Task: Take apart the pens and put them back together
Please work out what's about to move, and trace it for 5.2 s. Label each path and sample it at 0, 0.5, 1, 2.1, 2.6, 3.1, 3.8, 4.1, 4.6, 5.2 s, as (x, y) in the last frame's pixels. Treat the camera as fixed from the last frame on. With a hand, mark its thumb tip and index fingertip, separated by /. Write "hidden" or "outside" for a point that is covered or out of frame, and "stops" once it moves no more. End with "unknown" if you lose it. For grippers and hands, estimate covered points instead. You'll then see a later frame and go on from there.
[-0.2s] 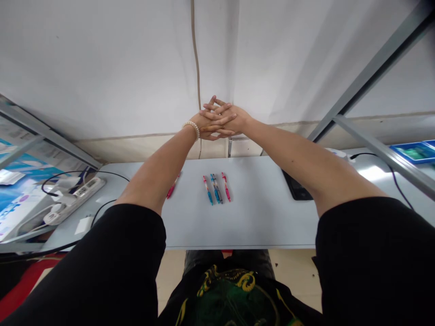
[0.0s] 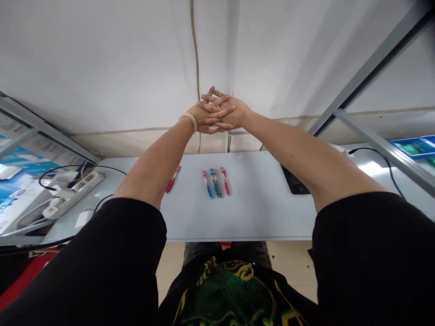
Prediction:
pink pen: (226, 182) (226, 182) (226, 182) (226, 182) (226, 182) (225, 179) (216, 171) stops
left hand: (218, 133)/(228, 129) (218, 133)/(232, 127) (222, 136)/(233, 121) (221, 136)/(236, 126) (207, 153)/(202, 140) (203, 158)/(197, 165) (215, 168)/(215, 168) (217, 168)/(215, 170) (214, 167)/(212, 170) (213, 166)/(212, 169)
right hand: (214, 133)/(199, 121) (215, 122)/(214, 123) (218, 126)/(215, 119) (218, 130)/(215, 121) (229, 172)/(233, 160) (228, 190)/(227, 172) (226, 177)/(223, 179) (226, 176)/(222, 178) (226, 176)/(223, 173) (227, 175)/(226, 174)

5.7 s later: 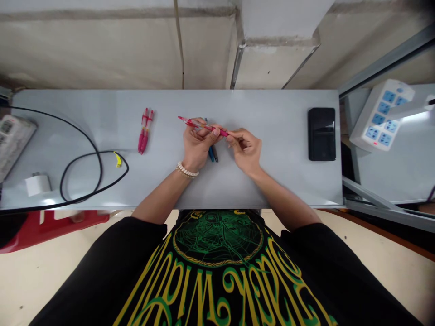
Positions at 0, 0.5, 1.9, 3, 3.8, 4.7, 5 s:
left hand: (220, 130)/(205, 124) (220, 129)/(205, 123) (211, 119)/(213, 124) (207, 114)/(208, 123) (196, 110)/(199, 120) (197, 110)/(201, 121) (190, 107)/(195, 118)
right hand: (227, 136)/(225, 136) (226, 137)/(221, 143) (229, 131)/(227, 127) (230, 129)/(228, 129) (238, 125)/(235, 131) (223, 145)/(234, 142) (227, 136)/(235, 135)

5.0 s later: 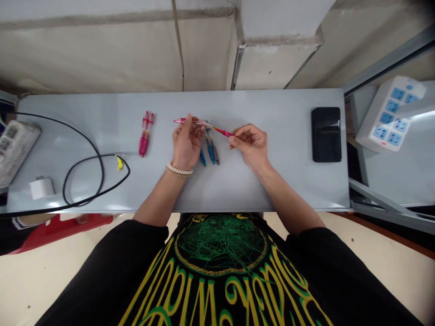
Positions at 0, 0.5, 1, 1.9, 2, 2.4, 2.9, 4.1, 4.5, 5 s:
left hand: (190, 109)/(196, 120) (191, 111)/(197, 121) (205, 116)/(208, 128) (215, 128)/(204, 123) (214, 127)/(203, 123) (212, 121)/(200, 122) (213, 122)/(199, 123) (212, 123)/(200, 124) stops
right hand: (228, 139)/(236, 137) (229, 138)/(238, 137) (223, 141)/(229, 136) (229, 136)/(225, 140) (228, 137)/(226, 132) (226, 140)/(226, 134) (227, 140)/(226, 135) (227, 140)/(225, 138) (225, 142)/(224, 134) (228, 138)/(228, 152)

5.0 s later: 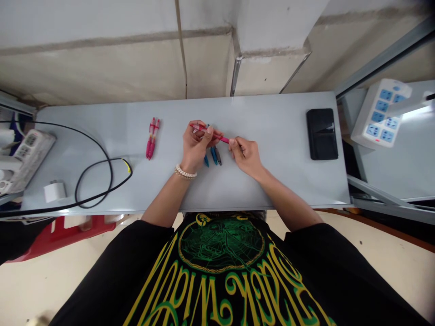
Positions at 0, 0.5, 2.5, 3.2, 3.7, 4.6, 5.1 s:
pink pen: (214, 134) (198, 141) (165, 126) (164, 133) (161, 134) stops
black and grey pen: (218, 155) (218, 155) (215, 147) (221, 142) (220, 143) (215, 137) (212, 137)
left hand: (215, 128)/(205, 127) (170, 122)/(184, 139) (182, 128)/(175, 122) (181, 132)/(178, 127) (212, 127)/(204, 124) (207, 130)/(201, 131) (205, 128)/(199, 130)
right hand: (229, 139)/(230, 153) (221, 149)/(222, 148) (218, 156)/(214, 156) (221, 156)/(217, 158) (226, 152)/(224, 152) (224, 146)/(222, 138) (226, 147)/(225, 143)

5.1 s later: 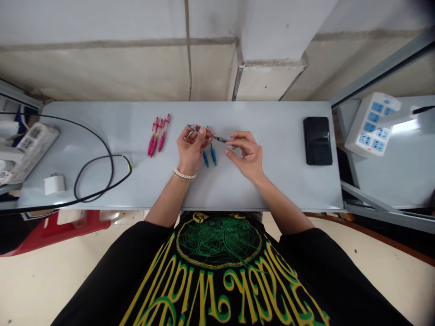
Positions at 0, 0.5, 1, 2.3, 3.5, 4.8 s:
left hand: (206, 129)/(201, 131) (207, 128)/(201, 131) (190, 122)/(189, 127) (194, 123)/(194, 127) (209, 131)/(203, 130) (210, 132)/(203, 131)
right hand: (225, 148)/(225, 144) (225, 147)/(225, 144) (231, 142)/(231, 142) (236, 139)/(237, 143) (229, 146)/(229, 142) (228, 148)/(228, 147)

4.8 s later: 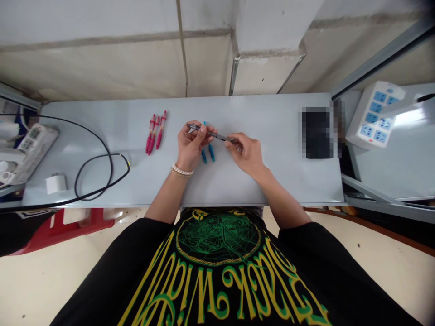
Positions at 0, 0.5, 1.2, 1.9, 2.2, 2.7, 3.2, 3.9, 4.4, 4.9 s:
black and grey pen: (213, 134) (213, 136) (189, 144) (188, 142) (188, 142) (187, 139) (180, 137) (171, 134) stops
blue pen: (210, 146) (210, 146) (210, 146) (210, 146) (210, 146) (210, 146) (210, 146) (214, 139) (213, 134) (209, 136)
left hand: (206, 127)/(200, 127) (207, 127)/(200, 128) (167, 114)/(178, 141) (163, 123)/(176, 139) (163, 118)/(176, 139) (160, 119)/(175, 135) unknown
right hand: (225, 143)/(225, 143) (226, 141)/(225, 146) (224, 145)/(222, 146) (224, 145)/(223, 148) (224, 146)/(222, 148) (223, 147)/(220, 149) (214, 160)/(211, 156) (215, 157)/(214, 157) (220, 146)/(221, 141) (220, 145)/(212, 141)

